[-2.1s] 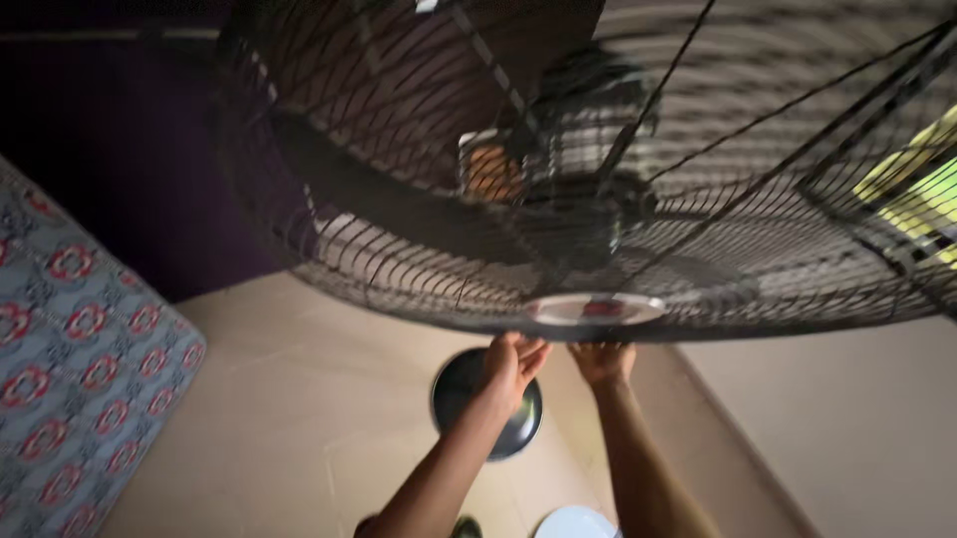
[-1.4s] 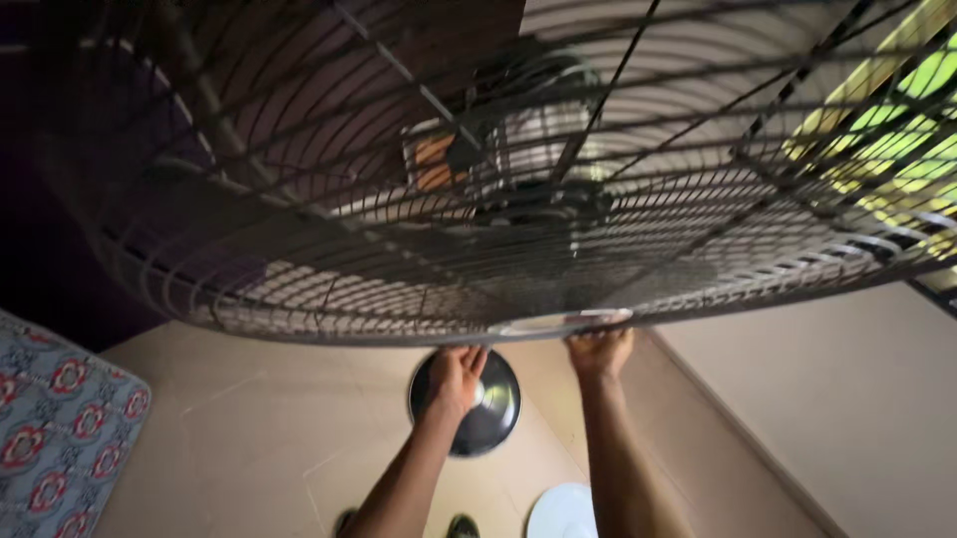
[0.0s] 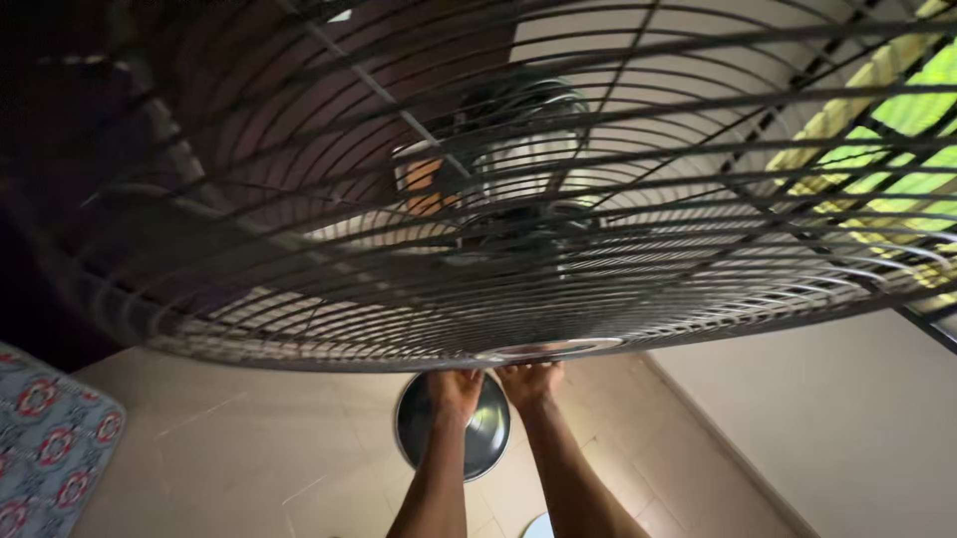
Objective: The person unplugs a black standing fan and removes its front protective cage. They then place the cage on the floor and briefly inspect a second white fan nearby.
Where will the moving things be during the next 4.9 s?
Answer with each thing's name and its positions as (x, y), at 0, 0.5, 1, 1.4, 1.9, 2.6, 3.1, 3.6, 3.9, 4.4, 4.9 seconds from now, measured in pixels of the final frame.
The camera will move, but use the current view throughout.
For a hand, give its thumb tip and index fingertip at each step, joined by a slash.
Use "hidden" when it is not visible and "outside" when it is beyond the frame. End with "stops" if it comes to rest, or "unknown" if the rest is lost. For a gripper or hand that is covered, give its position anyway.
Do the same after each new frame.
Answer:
black wire front fan cage: (547, 344) (528, 328) (559, 295) (565, 296) (604, 239) (595, 207) (572, 200) (608, 228) (603, 249) (589, 266) (597, 290)
left hand: (435, 347)/(455, 341) (442, 340)/(451, 335) (451, 317)/(450, 323) (448, 322)/(454, 319) (452, 306)/(460, 304) (445, 302)/(453, 301) (428, 308)/(438, 299) (415, 342)/(437, 330) (358, 362)/(384, 340) (283, 355)/(301, 326) (267, 347)/(300, 315)
right hand: (556, 347)/(523, 338) (547, 345)/(514, 339) (558, 345)/(518, 334) (544, 352)/(505, 335) (541, 364)/(505, 344) (534, 348)/(511, 333) (550, 342)/(532, 321) (564, 347)/(541, 312) (570, 349)/(548, 320) (569, 360)/(528, 344) (477, 373)/(426, 357)

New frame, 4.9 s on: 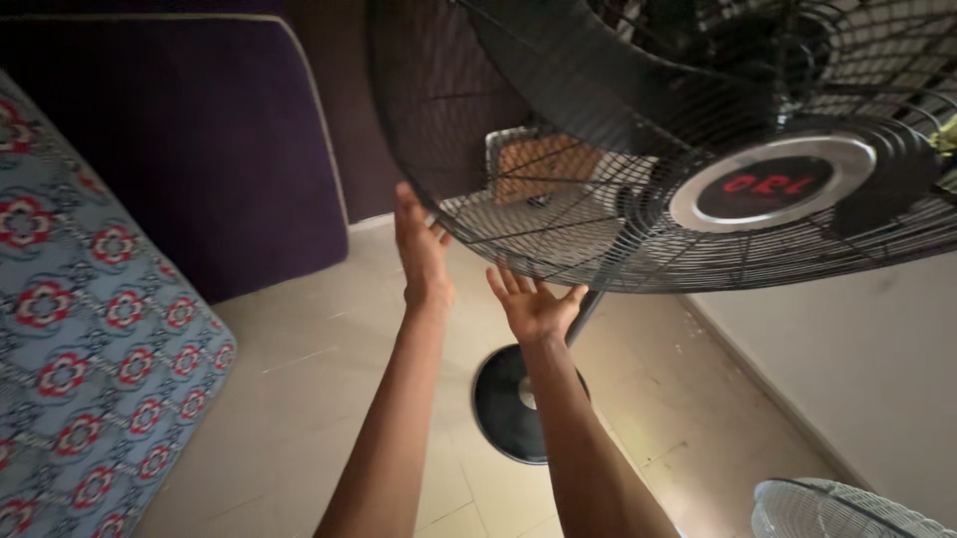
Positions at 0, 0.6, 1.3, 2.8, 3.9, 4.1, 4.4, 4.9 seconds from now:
black wire front fan cage: (769, 184) (793, 208) (804, 218) (790, 220) (809, 219) (813, 221) (812, 216) (798, 224)
left hand: (400, 192)/(427, 182) (434, 205)/(449, 219) (426, 212)/(441, 226) (434, 230)/(443, 246) (455, 249)/(461, 242) (451, 244)/(462, 237) (454, 247)/(463, 245) (448, 253)/(436, 273)
right hand: (590, 286)/(533, 270) (590, 297)/(528, 268) (595, 304)/(556, 251) (591, 305)/(555, 251) (594, 306)/(560, 248) (595, 309)/(559, 248) (596, 300)/(557, 242) (593, 312)/(556, 252)

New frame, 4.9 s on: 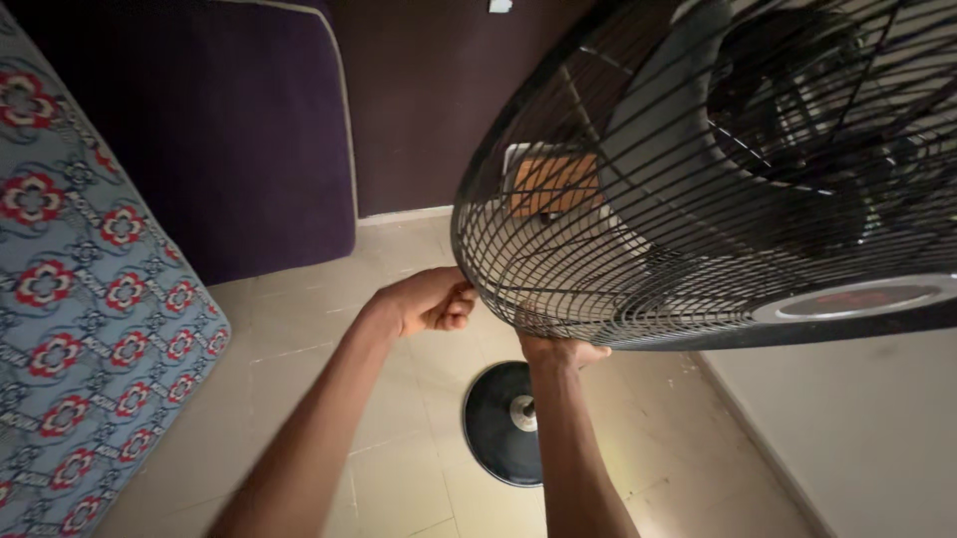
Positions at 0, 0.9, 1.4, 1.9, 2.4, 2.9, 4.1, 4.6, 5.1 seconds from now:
black wire front fan cage: (852, 299) (851, 302) (804, 300) (787, 273) (778, 302) (735, 317) (658, 285) (658, 291) (637, 293)
left hand: (472, 272)/(458, 293) (464, 286)/(481, 291) (450, 279)/(465, 277) (451, 283)/(464, 270) (423, 300)/(450, 280) (407, 303)/(420, 273) (437, 316)/(442, 304) (410, 288)/(427, 278) (389, 273)/(416, 263)
right hand: (613, 350)/(580, 281) (636, 345)/(598, 314) (907, 322)/(876, 279) outside/(933, 290) outside outside (825, 325)/(754, 316) (827, 362)/(773, 330) (803, 357)/(762, 332)

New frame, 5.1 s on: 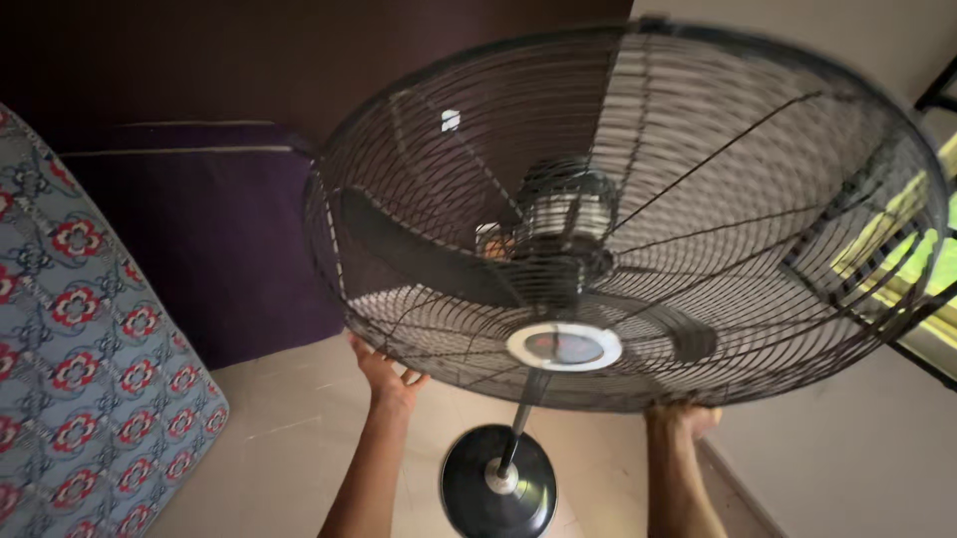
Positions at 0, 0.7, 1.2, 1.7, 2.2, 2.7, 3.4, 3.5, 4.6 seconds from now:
left hand: (347, 342)/(376, 334) (341, 337)/(373, 329) (338, 335)/(371, 314) (334, 335)/(362, 310) (386, 357)/(406, 346) (451, 313)/(400, 321) (668, 232)/(587, 51) (654, 250)/(590, 52) (586, 214)/(562, 19)
right hand: (726, 394)/(694, 374) (714, 386)/(694, 367) (706, 378)/(698, 360) (714, 386)/(703, 361) (706, 397)/(690, 376) (709, 386)/(691, 368) (933, 289)/(909, 281) (928, 284)/(912, 279) (834, 285)/(955, 271)

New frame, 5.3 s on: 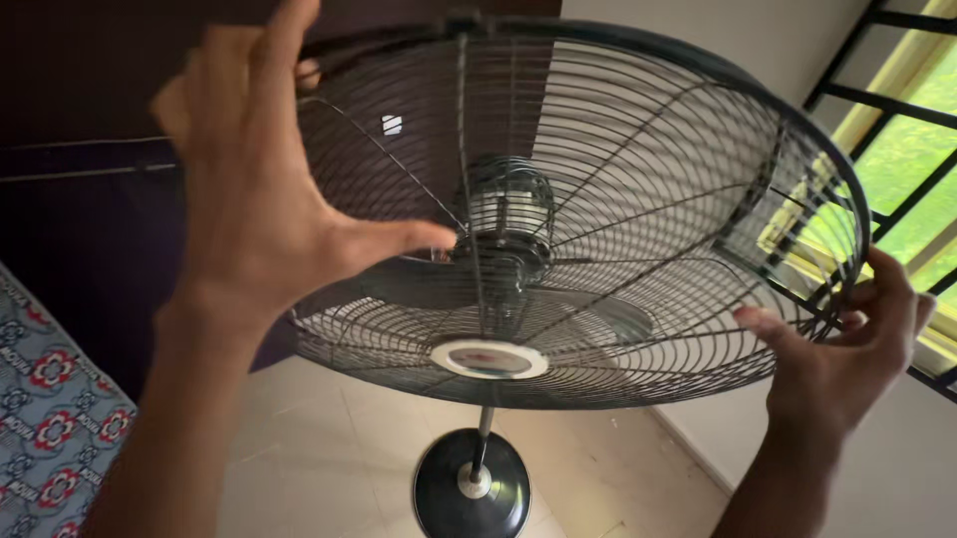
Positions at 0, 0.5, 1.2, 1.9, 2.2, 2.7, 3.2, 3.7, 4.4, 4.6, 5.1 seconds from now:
black wire front fan cage: (490, 359) (505, 370) (559, 423) (549, 492) (522, 512) (443, 533) outside outside outside outside outside
left hand: (457, 247)/(333, 17) (436, 228)/(357, 49) (685, 377)/(660, 228) (611, 445)/(592, 358) (536, 472)/(514, 418) outside/(396, 492) outside outside outside outside outside
right hand: (731, 312)/(853, 277) (766, 319)/(901, 272) (900, 385)/(917, 319) (709, 361)/(714, 387) (622, 386)/(631, 420) (478, 530)/(505, 507) outside outside outside (410, 537)/outside outside

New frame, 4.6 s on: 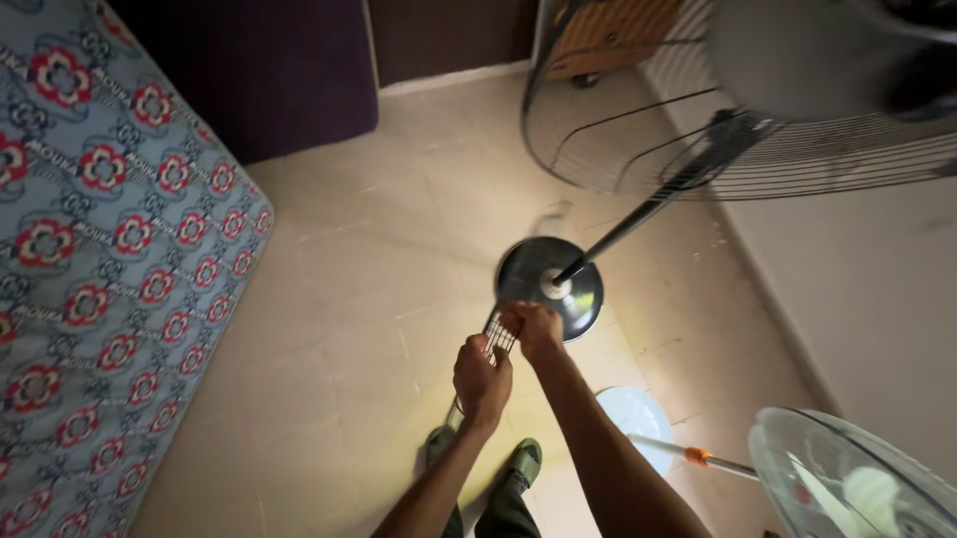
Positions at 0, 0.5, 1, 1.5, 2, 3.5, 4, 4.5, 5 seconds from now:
black wire front fan cage: (493, 341) (504, 325) (527, 320) (483, 297) (398, 318) (385, 345) (394, 355) stops
left hand: (499, 348)/(484, 340) (499, 349)/(492, 317) (508, 334)/(493, 305) (457, 308)/(456, 310) (393, 309)/(392, 307) (370, 452)/(365, 464) (375, 396)/(374, 419) (336, 385)/(379, 351) (312, 348)/(388, 299)
right hand: (520, 304)/(509, 307) (556, 332)/(555, 322) (563, 333)/(556, 323) (510, 270)/(513, 270) (465, 442)/(469, 452) (475, 443)/(455, 435) (449, 416)/(442, 403) (474, 380)/(438, 375) (534, 349)/(480, 323)

